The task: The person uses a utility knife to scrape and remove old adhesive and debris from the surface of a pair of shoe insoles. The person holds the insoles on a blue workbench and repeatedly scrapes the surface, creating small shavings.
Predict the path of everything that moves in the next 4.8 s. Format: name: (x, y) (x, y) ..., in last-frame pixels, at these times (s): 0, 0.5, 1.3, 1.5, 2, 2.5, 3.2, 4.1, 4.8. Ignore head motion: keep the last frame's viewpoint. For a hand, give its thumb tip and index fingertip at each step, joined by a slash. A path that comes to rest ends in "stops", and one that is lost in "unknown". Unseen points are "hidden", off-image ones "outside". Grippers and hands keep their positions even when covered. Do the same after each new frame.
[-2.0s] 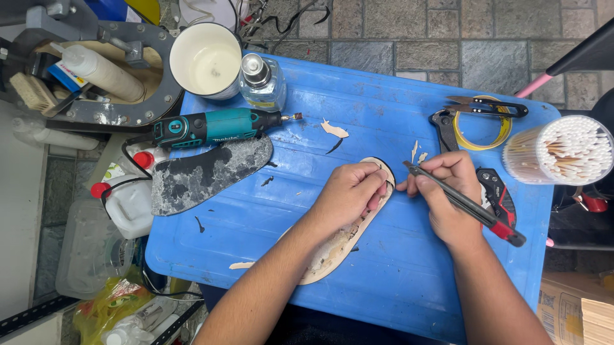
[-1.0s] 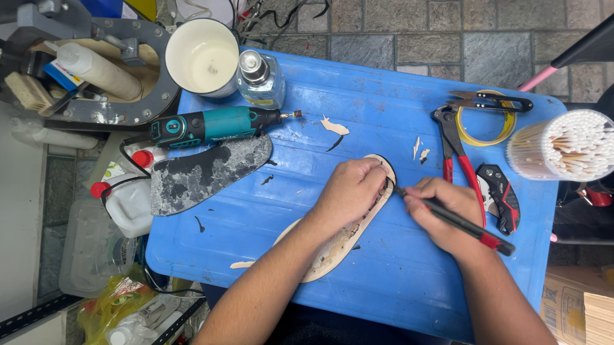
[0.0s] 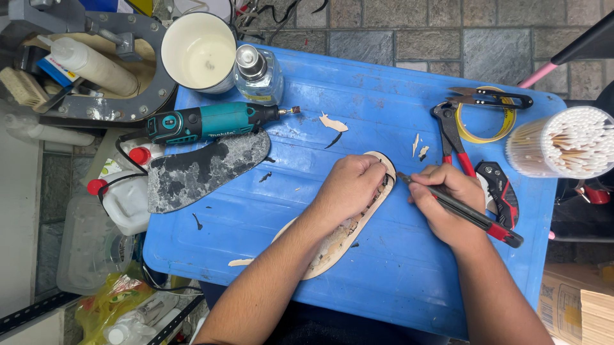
black and red snap-off utility knife: (460, 209) (436, 197) (434, 198) (440, 205) (434, 191) (443, 202) stops
right hand: (413, 186)/(415, 183) (394, 177)/(399, 175) (394, 176)/(397, 174) (396, 187)/(404, 189) (393, 173)/(396, 169) (403, 190)/(409, 191) (400, 185)/(403, 186) stops

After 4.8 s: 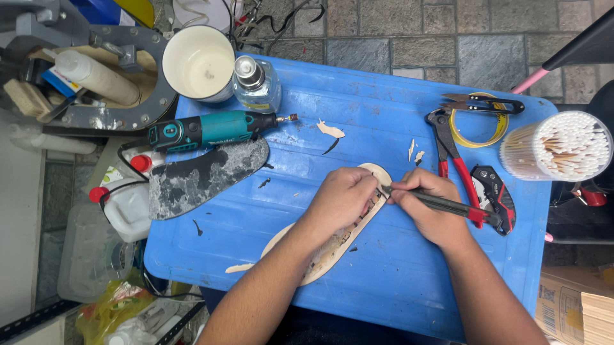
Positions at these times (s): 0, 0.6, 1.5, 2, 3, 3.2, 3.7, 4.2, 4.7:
black and red snap-off utility knife: (441, 203) (462, 211) (453, 203) (427, 232) (421, 234) (419, 238) (426, 233) (419, 242) (423, 234)
beige shoe insole: (337, 233) (318, 217) (327, 193) stops
left hand: (372, 176)/(373, 195) (369, 227)/(384, 199) (402, 189)/(395, 188) (398, 191)/(390, 190) (395, 190)/(385, 192) stops
right hand: (398, 191)/(399, 194) (434, 177)/(433, 164) (458, 175)/(447, 154) (413, 203)/(408, 204) (403, 208)/(404, 207) (401, 213)/(400, 210) (413, 205)/(413, 203) (402, 213)/(399, 214) (409, 207)/(409, 205)

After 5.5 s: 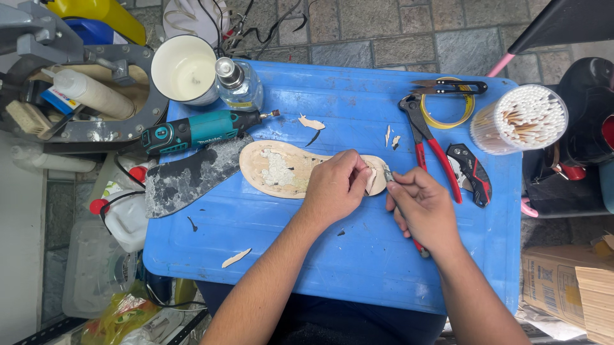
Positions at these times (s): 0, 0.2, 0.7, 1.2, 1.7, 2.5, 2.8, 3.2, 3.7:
black and red snap-off utility knife: (406, 213) (398, 211) (400, 224) (404, 215) (395, 233) (408, 195) (408, 182) (388, 180) (382, 166)
beige shoe insole: (309, 172) (308, 172) (309, 169) (310, 170) (308, 170) (305, 168) (306, 164) (302, 161) (302, 160)
left hand: (369, 171)/(360, 173) (369, 171)/(358, 172) (368, 173)/(359, 174) (367, 174)/(357, 175) (364, 173)/(356, 174) (392, 194)/(361, 170) (392, 186)/(358, 171) (365, 156)/(355, 168) (353, 150)/(345, 168)
right hand: (390, 185)/(390, 186) (381, 187)/(381, 188) (381, 200)/(380, 203) (389, 188)/(389, 188) (374, 209)/(372, 210) (386, 172)/(384, 171) (388, 161)/(387, 160) (371, 156)/(371, 162) (375, 133)/(368, 144)

